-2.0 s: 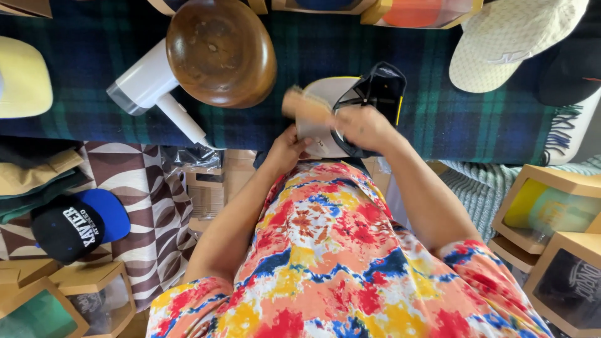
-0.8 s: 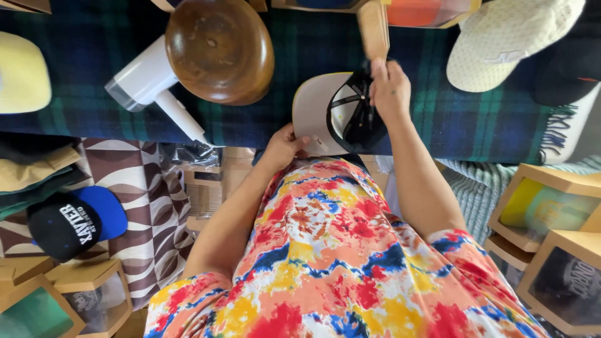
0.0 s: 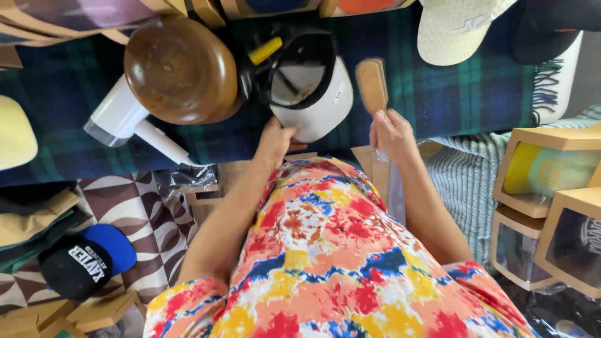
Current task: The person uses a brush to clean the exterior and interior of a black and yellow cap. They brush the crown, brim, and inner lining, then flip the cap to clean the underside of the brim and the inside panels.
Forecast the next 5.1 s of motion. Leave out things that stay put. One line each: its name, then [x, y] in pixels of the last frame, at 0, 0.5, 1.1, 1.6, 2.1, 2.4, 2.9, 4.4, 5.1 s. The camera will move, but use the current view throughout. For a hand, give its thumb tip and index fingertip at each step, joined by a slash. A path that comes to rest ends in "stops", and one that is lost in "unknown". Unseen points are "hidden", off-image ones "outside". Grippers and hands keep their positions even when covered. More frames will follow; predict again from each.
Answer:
black and yellow cap: [302, 84] [297, 81] [302, 85] [302, 81] [303, 83] [302, 83] [305, 85] [321, 91] [320, 92]
wooden brush: [374, 92] [346, 106] [375, 104] [373, 113] [326, 149] [349, 122] [337, 123] [326, 101] [346, 83]
left hand: [311, 130]/[303, 116] [289, 124]/[286, 119] [291, 128]/[290, 124] [288, 123]/[288, 122] [286, 123]/[285, 119] [291, 125]/[292, 124] [295, 128]/[293, 125] [300, 127]/[294, 123] [292, 126]/[289, 119]
right hand: [376, 111]/[373, 135] [354, 121]/[358, 138] [380, 121]/[381, 134] [377, 128]/[383, 146] [339, 158]/[353, 160] [359, 137]/[369, 145] [348, 135]/[357, 138] [336, 123]/[338, 96] [356, 102]/[354, 87]

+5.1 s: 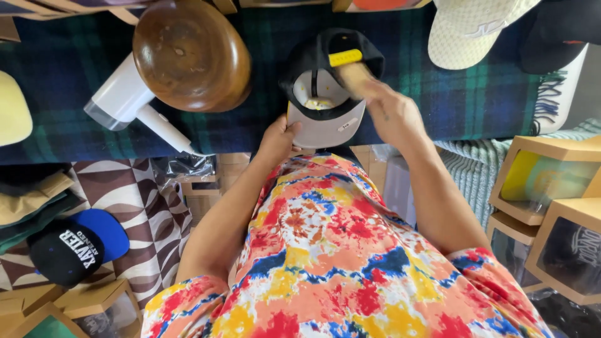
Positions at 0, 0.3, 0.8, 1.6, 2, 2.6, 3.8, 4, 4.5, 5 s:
black and yellow cap: [329, 88] [326, 85] [323, 85] [322, 84] [324, 83] [321, 86] [318, 96] stops
wooden brush: [358, 81] [354, 29] [333, 86] [331, 82] [319, 101] [307, 99] [316, 91] [327, 78] [345, 88] [341, 90]
left hand: [298, 121]/[295, 113] [294, 123]/[293, 124] [297, 123]/[295, 118] [294, 117]/[293, 113] [294, 118]/[295, 115] [295, 120]/[294, 116] [288, 121]/[284, 127] [290, 119]/[284, 125] [289, 122]/[283, 128] [289, 123]/[290, 124]
right hand: [366, 100]/[365, 85] [373, 46]/[371, 31] [352, 113]/[348, 106] [340, 96]/[343, 91] [336, 113]/[335, 105] [324, 110]/[319, 101] [334, 102]/[333, 101] [333, 97]/[337, 90] [360, 102]/[363, 94] [352, 109]/[350, 93]

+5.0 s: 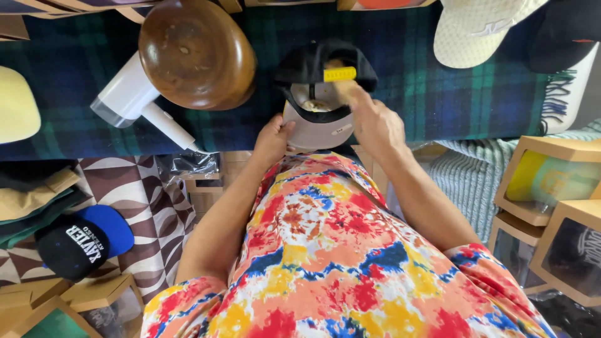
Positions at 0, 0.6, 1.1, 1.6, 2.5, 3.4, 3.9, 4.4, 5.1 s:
wooden brush: [345, 87] [340, 96] [357, 80] [343, 85] [348, 100] [348, 95] [345, 101] [323, 115] [317, 111]
left hand: [292, 121]/[294, 122] [286, 103]/[280, 105] [296, 124]/[290, 116] [289, 117]/[279, 109] [284, 114]/[275, 107] [285, 122]/[276, 116] [297, 126]/[290, 123] [293, 125]/[286, 123] [280, 116]/[272, 109]
right hand: [355, 107]/[354, 91] [355, 114]/[356, 100] [361, 100]/[370, 90] [345, 109]/[355, 111] [349, 124]/[356, 125] [349, 115]/[357, 120] [345, 120]/[352, 128] [329, 136]/[336, 137] [332, 137]/[330, 134]

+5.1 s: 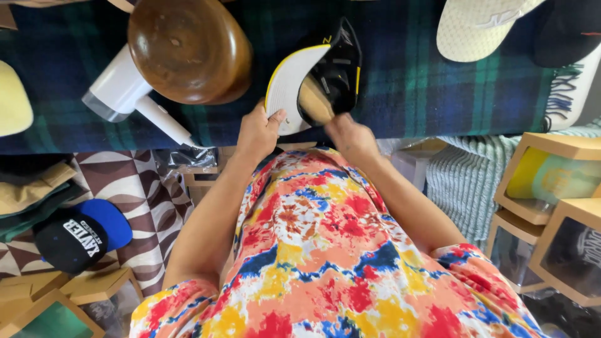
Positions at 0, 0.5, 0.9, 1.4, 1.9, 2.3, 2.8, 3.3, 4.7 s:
black and yellow cap: [316, 82] [321, 86] [334, 85] [334, 69] [333, 63] [340, 64] [338, 59] [337, 70] [348, 73]
wooden brush: [317, 104] [359, 99] [378, 93] [320, 105] [338, 99] [359, 77] [339, 88] [319, 110] [336, 115]
left hand: [279, 109]/[271, 101] [283, 112]/[273, 103] [294, 106]/[285, 96] [323, 42]/[325, 27] [317, 37]/[307, 4] [332, 54]/[331, 40] [333, 34]/[322, 37] [329, 47]/[324, 48] [339, 59]/[336, 51]
right hand: [332, 131]/[330, 127] [362, 123]/[371, 125] [380, 112]/[388, 115] [333, 123]/[350, 119] [354, 119]/[370, 127] [372, 98]/[384, 102] [349, 111]/[361, 112] [337, 122]/[350, 122] [350, 135]/[359, 138]

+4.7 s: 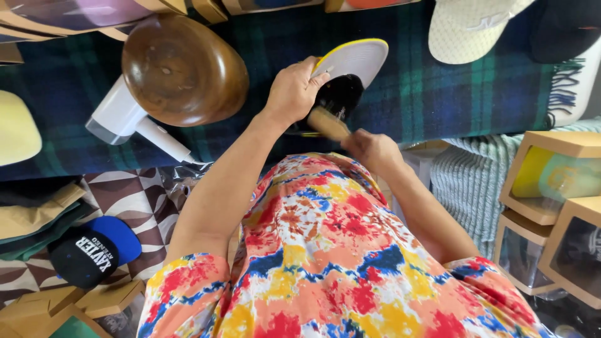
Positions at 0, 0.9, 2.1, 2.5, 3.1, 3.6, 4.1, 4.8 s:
black and yellow cap: [336, 86] [331, 88] [332, 93] [332, 90] [335, 91] [335, 96] [335, 93] [305, 79]
wooden brush: [331, 126] [326, 109] [350, 103] [321, 111] [314, 124] [351, 105] [311, 146] [364, 96]
left hand: [327, 74]/[324, 66] [319, 72]/[318, 66] [318, 78]/[319, 69] [318, 76]/[315, 72] [322, 75]/[322, 67] [328, 80]/[327, 69] [328, 76]/[322, 71] [290, 121]/[285, 115]
right hand: [345, 145]/[355, 146] [337, 128]/[352, 132] [356, 125]/[368, 135] [337, 129]/[338, 132] [326, 142]/[333, 138] [359, 126]/[371, 138] [328, 155]/[335, 149] [375, 123]/[375, 120]

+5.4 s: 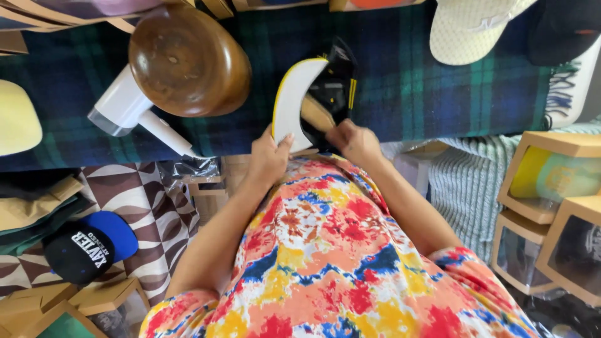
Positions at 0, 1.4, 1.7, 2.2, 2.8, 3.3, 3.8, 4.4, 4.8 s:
black and yellow cap: [316, 96] [321, 101] [321, 102] [321, 104] [316, 102] [318, 100] [331, 76] [330, 84] [328, 81]
wooden brush: [319, 117] [326, 130] [318, 137] [360, 103] [353, 104] [327, 110] [327, 112] [337, 121] [331, 110]
left hand: [291, 134]/[284, 125] [296, 134]/[289, 134] [294, 140]/[286, 138] [288, 137]/[283, 137] [285, 136]/[280, 133] [290, 134]/[281, 132] [302, 81]/[296, 64] [323, 53]/[326, 40] [326, 53]/[329, 38]
right hand: [329, 135]/[342, 135] [337, 150]/[347, 148] [332, 153]/[332, 154] [358, 126]/[361, 138] [353, 123]/[362, 129] [332, 136]/[341, 139] [344, 128]/[367, 131] [355, 136]/[378, 137] [347, 126]/[369, 127]

